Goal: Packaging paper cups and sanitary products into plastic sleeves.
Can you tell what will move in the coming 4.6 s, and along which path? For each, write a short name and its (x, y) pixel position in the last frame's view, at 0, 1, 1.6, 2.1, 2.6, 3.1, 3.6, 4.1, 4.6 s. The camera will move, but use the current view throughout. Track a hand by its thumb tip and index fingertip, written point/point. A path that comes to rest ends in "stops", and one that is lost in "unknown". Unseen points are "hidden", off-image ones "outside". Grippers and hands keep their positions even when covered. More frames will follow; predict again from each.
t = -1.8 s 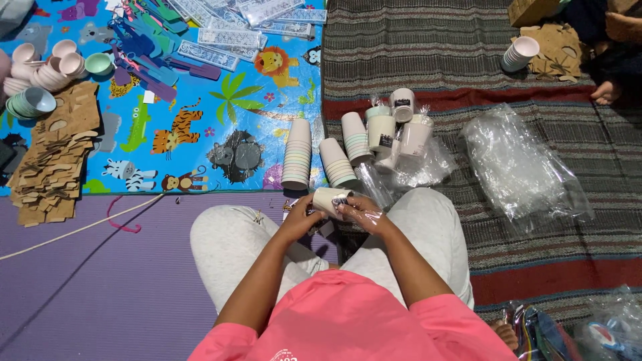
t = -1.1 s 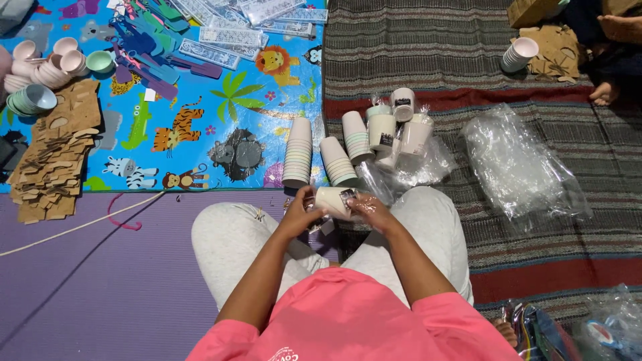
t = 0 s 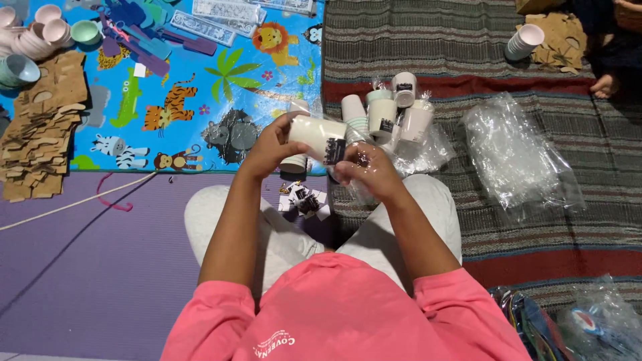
white paper cup with black label in clear plastic sleeve: (318, 138) (324, 158) (316, 174) (312, 186) (316, 192) stops
left hand: (305, 148)/(304, 115) (313, 161)/(315, 139) (306, 179)/(305, 154) (302, 185)/(303, 171) (307, 192)/(308, 176) stops
right hand: (340, 168)/(344, 165) (345, 183)/(347, 183) (347, 190)/(351, 184) (337, 206)/(339, 190) (336, 208)/(336, 204) (338, 206)/(335, 197) (339, 211)/(337, 208) (342, 208)/(344, 200) (348, 199)/(343, 191)

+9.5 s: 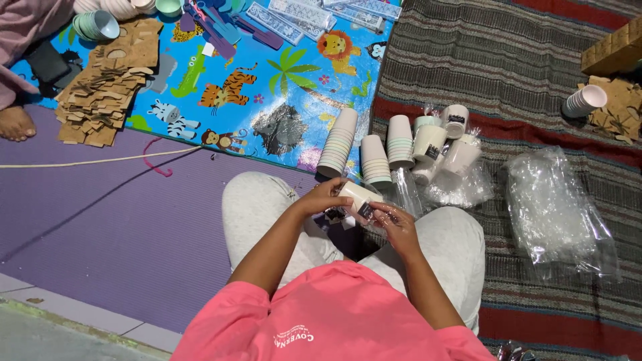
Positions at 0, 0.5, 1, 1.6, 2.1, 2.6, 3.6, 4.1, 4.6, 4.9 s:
right hand: (377, 211)/(372, 205) (377, 212)/(371, 205) (375, 211)/(374, 199) (374, 216)/(371, 204) (375, 210)/(371, 197) (372, 213)/(369, 199) (366, 218)/(361, 201) stops

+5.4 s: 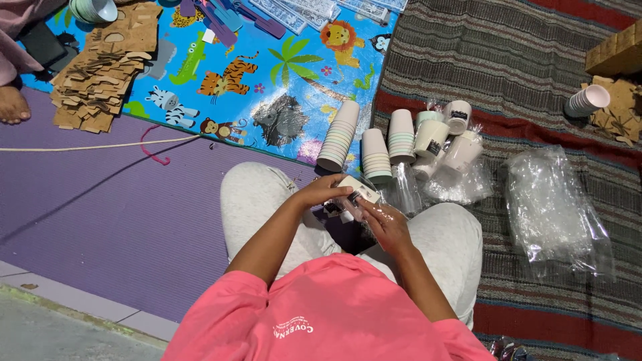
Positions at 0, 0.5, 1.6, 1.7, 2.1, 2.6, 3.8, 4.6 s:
white paper cup with black label in clear plastic sleeve: (357, 196) (357, 196) (361, 193) (364, 192) (374, 211) (359, 204) (364, 204) (369, 202)
left hand: (351, 189)/(353, 182) (352, 189)/(353, 181) (350, 187)/(355, 180) (348, 183)/(351, 173) (349, 184)/(351, 176) (347, 177)/(351, 172) (351, 183)/(355, 181) (354, 188)/(353, 201)

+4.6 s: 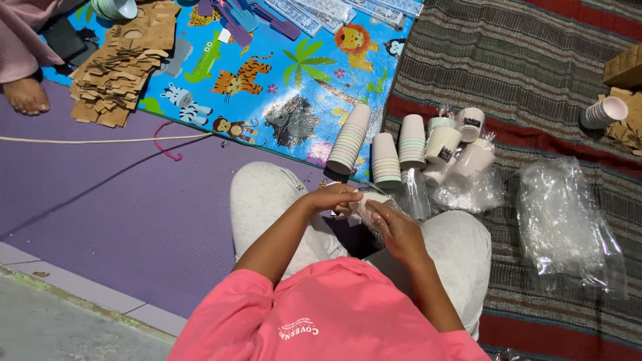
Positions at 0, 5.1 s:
white paper cup with black label in clear plastic sleeve: (375, 209) (381, 227)
right hand: (373, 216)/(369, 202) (381, 243)/(384, 233)

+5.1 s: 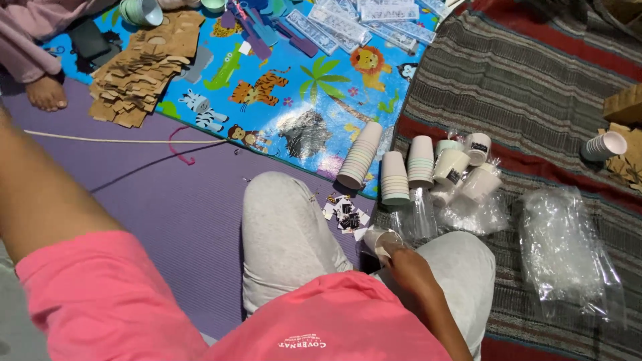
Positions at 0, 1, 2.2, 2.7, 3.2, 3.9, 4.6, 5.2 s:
blue and white sanitary pad: hidden (369, 238) (392, 229) (339, 210) (334, 193) (375, 205) (355, 195) (350, 173)
right hand: (382, 259)/(385, 249) (443, 223)/(401, 217) (479, 222)/(466, 231) (451, 232)/(442, 245) (384, 227)/(399, 206) (417, 219)/(414, 220) (358, 282)/(354, 267) (399, 227)/(400, 213)

